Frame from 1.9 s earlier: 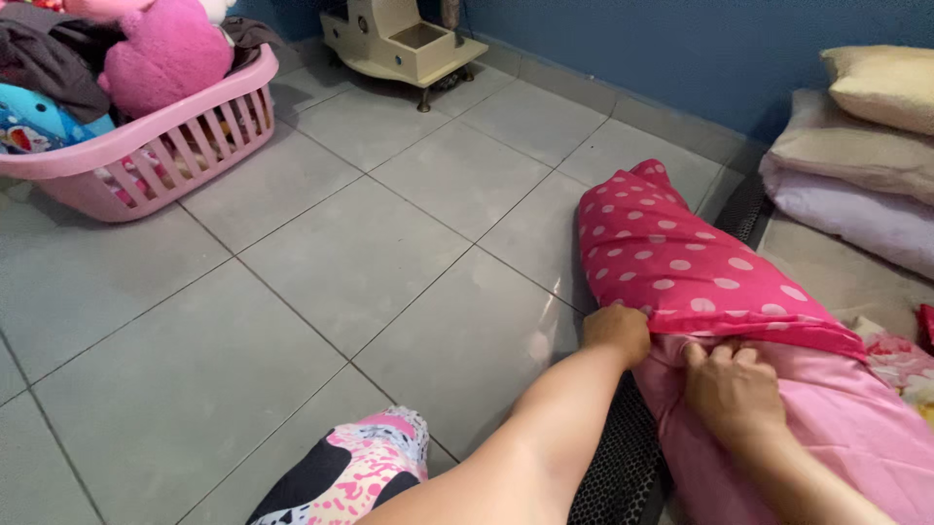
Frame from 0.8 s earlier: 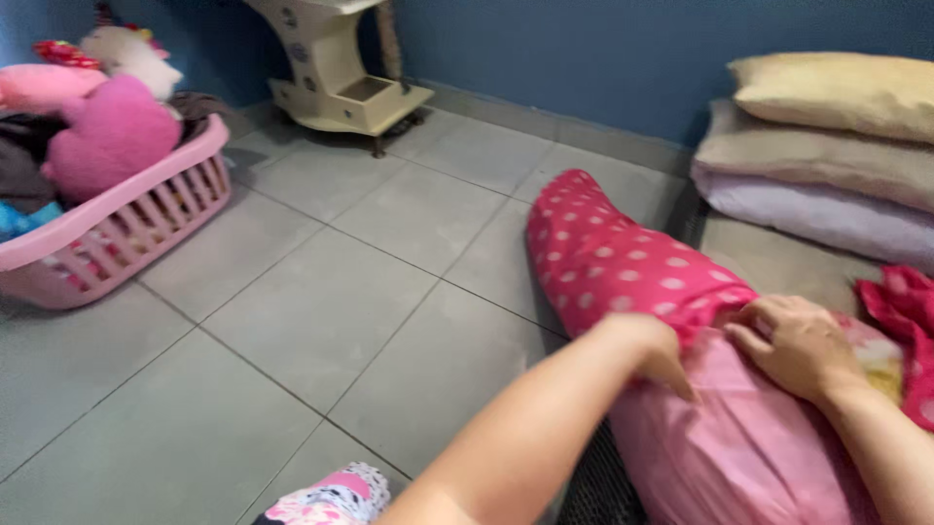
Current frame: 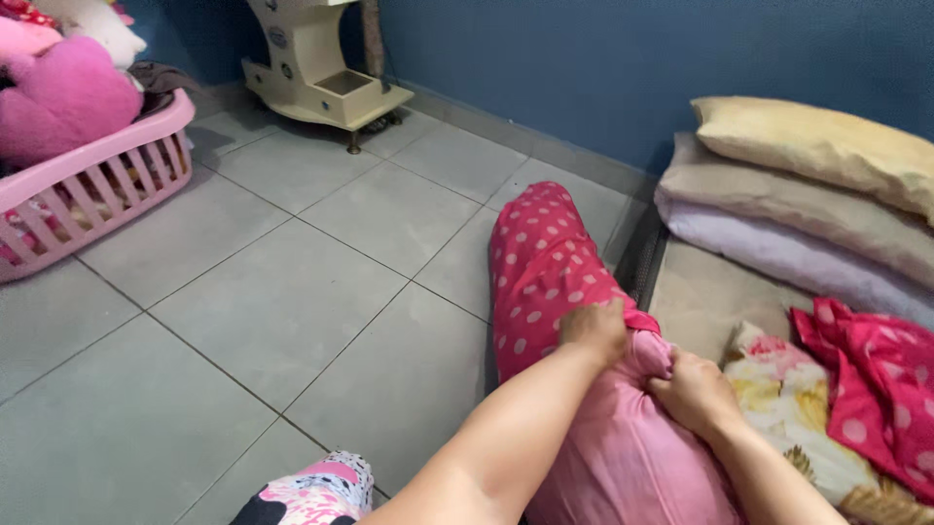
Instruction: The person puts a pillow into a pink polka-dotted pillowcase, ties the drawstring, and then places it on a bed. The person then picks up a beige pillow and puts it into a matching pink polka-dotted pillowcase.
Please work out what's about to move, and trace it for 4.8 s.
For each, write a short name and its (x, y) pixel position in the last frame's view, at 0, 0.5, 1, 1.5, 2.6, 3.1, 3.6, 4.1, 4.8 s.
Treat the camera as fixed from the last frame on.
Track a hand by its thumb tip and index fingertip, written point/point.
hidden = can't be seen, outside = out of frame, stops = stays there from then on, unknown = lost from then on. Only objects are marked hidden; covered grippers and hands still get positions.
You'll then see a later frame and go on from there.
pink polka-dot drawstring pillowcase: (552, 271) (545, 282) (564, 292) (571, 288) (556, 254) (532, 211) (533, 205) (496, 194) (498, 175)
light pink bolster pillow: (635, 445) (650, 437) (678, 462) (679, 441) (634, 364) (605, 315) (536, 320) (534, 284) (564, 254)
left hand: (614, 316)/(612, 313) (668, 376)/(669, 346) (626, 473)/(702, 388) (631, 428)/(645, 335) (537, 332)/(536, 328) (522, 269)/(527, 260) (520, 249)/(526, 238) (472, 254)/(470, 241) (523, 191)/(523, 195)
right hand: (649, 379)/(666, 361) (678, 353)/(695, 358) (717, 418)/(721, 370) outside/(611, 449) (628, 420)/(640, 364) (610, 306)/(617, 278) (572, 265)/(580, 258) (545, 228)/(569, 208) (563, 209)/(598, 195)

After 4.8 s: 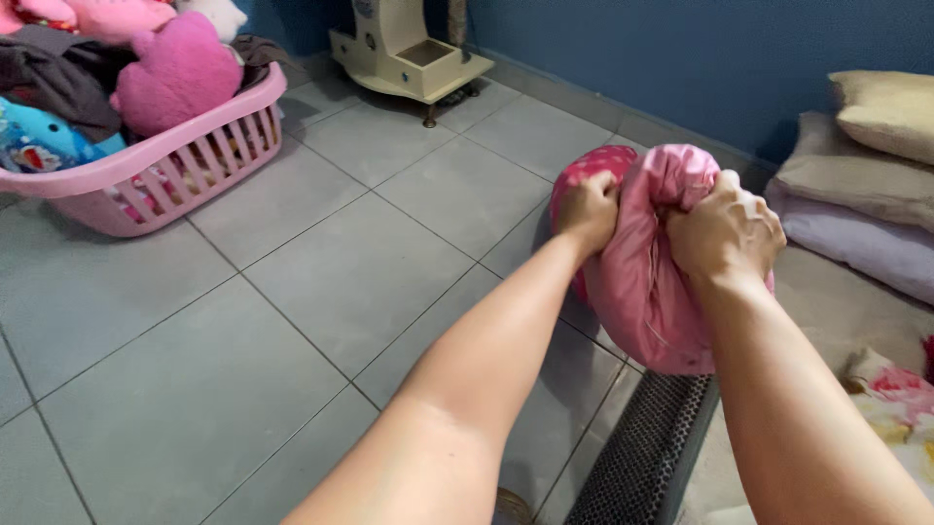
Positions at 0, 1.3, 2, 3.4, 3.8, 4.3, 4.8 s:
pink polka-dot drawstring pillowcase: (591, 166) (573, 184) (548, 168) (565, 194) (559, 198) (556, 152) (544, 182)
light pink bolster pillow: (664, 262) (636, 312) (649, 265) (645, 358) (638, 366) (600, 292) (599, 305)
left hand: (618, 185)/(617, 188) (583, 226)/(564, 219) (558, 167)/(560, 175) (668, 243)/(655, 202) (613, 214)/(619, 210) (519, 166)/(523, 155) (650, 184)/(658, 184)
right hand: (669, 210)/(716, 195) (654, 227)/(640, 235) (647, 315)/(637, 319) (686, 200)/(686, 200) (626, 222)/(634, 221) (608, 294)/(597, 177) (637, 225)/(648, 221)

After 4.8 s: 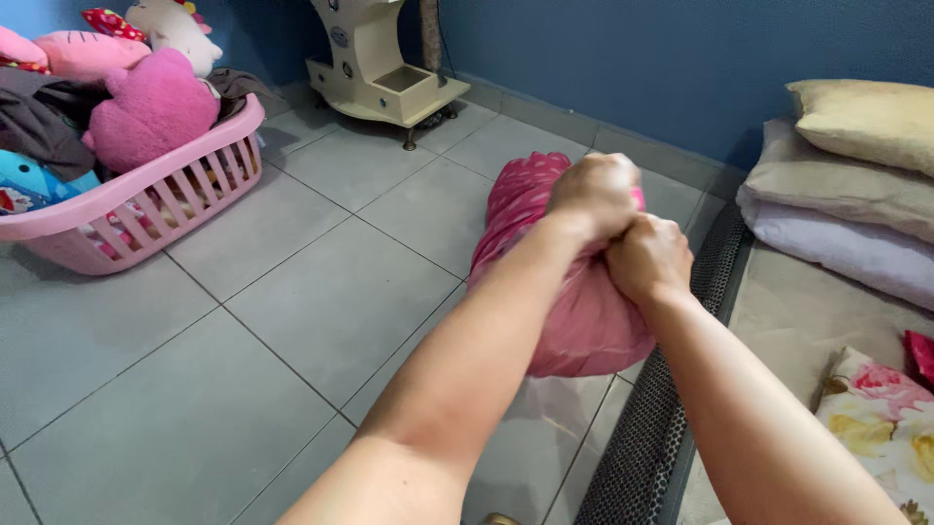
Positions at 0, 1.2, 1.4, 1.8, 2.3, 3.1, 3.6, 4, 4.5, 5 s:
pink polka-dot drawstring pillowcase: (522, 197) (541, 201) (539, 176) (532, 171) (537, 192) (560, 214) (544, 195) (526, 190) (678, 245) (489, 210)
light pink bolster pillow: (584, 314) (646, 262) (624, 244) (590, 231) (606, 288) (637, 288) (629, 247) (596, 229) (574, 270) (552, 310)
left hand: (624, 194)/(631, 194) (569, 233)/(568, 244) (532, 199)/(529, 207) (514, 186)/(516, 192) (644, 169)/(638, 177) (591, 293)/(555, 281) (567, 244)/(566, 246) (555, 218)/(557, 222) (705, 207)/(695, 214) (598, 223)/(561, 179)
right hand: (614, 234)/(624, 229) (708, 247)/(702, 257) (692, 224)/(704, 232) (594, 271)/(622, 162) (612, 243)/(622, 227) (692, 215)/(705, 225) (659, 189)/(688, 196) (595, 264)/(618, 183) (664, 230)/(679, 201) (564, 277)/(543, 247)

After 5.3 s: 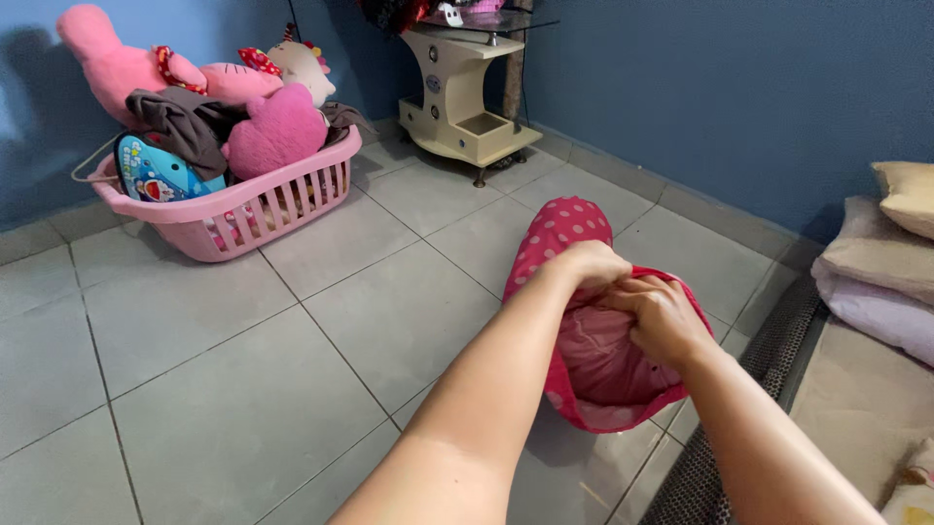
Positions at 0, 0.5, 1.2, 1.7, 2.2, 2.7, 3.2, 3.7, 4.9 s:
pink polka-dot drawstring pillowcase: (562, 241) (547, 245) (621, 218) (629, 242) (659, 252) (645, 255) (642, 271) (636, 259) (590, 260)
light pink bolster pillow: (610, 354) (615, 342) (636, 308) (646, 316) (648, 334) (669, 314) (677, 320) (664, 317) hidden
left hand: (628, 285)/(616, 283) (625, 224)/(627, 232) (605, 164)/(613, 164) (611, 172)/(618, 171) (664, 180)/(671, 181) (649, 174)/(655, 173) (677, 195)/(683, 202) (644, 192)/(647, 189) (675, 295)/(681, 284)
right hand: (640, 326)/(601, 302) (640, 319)/(603, 285) (670, 289)/(679, 286) (722, 331)/(710, 349) (623, 326)/(619, 312) (714, 298)/(739, 294) (732, 292)/(740, 296) (699, 352)/(715, 369) (710, 212)/(699, 235)

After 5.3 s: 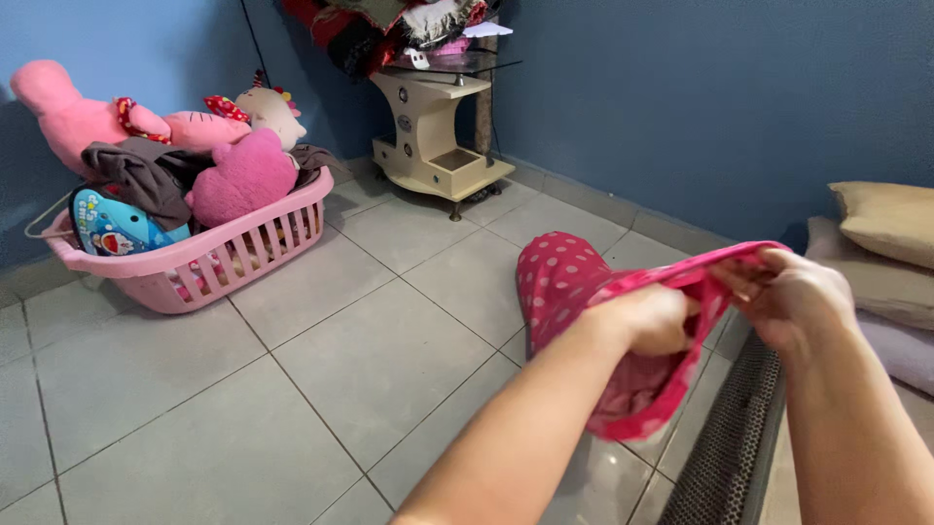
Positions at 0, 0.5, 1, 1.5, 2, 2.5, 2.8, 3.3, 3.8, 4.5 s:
pink polka-dot drawstring pillowcase: (587, 289) (623, 306) (644, 336) (600, 331) (645, 332) (627, 344) (643, 341) (629, 341) (625, 336) (623, 332)
light pink bolster pillow: (635, 379) (664, 351) (692, 316) (625, 391) (654, 396) (683, 400) (709, 417) (679, 381) (654, 347) (651, 330)
left hand: (685, 343)/(697, 328) (621, 401)/(594, 396) (614, 269)/(626, 275) (598, 246)/(606, 256) (703, 266)/(705, 277) (653, 253)/(670, 258) (640, 241)/(656, 239) (606, 231)/(619, 230) (595, 229)/(605, 226) (587, 226)/(598, 220)
right hand: (769, 251)/(754, 249) (814, 257)/(796, 251) (743, 294)/(738, 294) (613, 349)/(589, 332) (605, 318)/(609, 293) (650, 354)/(643, 353) (645, 395)/(651, 383) (664, 367)/(664, 371) (707, 441)/(681, 417) (721, 345)/(705, 348)

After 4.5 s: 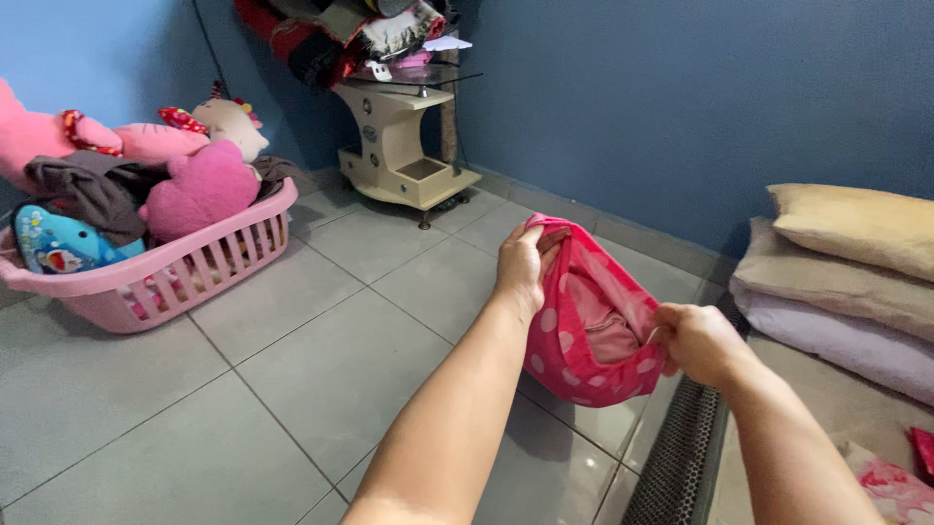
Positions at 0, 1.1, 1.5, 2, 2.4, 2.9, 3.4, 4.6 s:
pink polka-dot drawstring pillowcase: (576, 324) (524, 324) (535, 326) (531, 316) (529, 303) (538, 303) (539, 309) (560, 330)
left hand: (539, 223)/(549, 218) (592, 304)/(585, 296) (572, 295)/(561, 281) (549, 257)/(579, 273) (533, 256)/(548, 263) (574, 279)/(588, 275) (574, 278)/(589, 293) (563, 289)/(580, 297)
right hand: (665, 331)/(651, 336) (755, 70)/(742, 83) (799, 89)/(799, 91) (776, 90)/(767, 89) (664, 300)/(654, 265) (578, 283)/(586, 295) (614, 270)/(605, 278) (603, 254)/(596, 277)

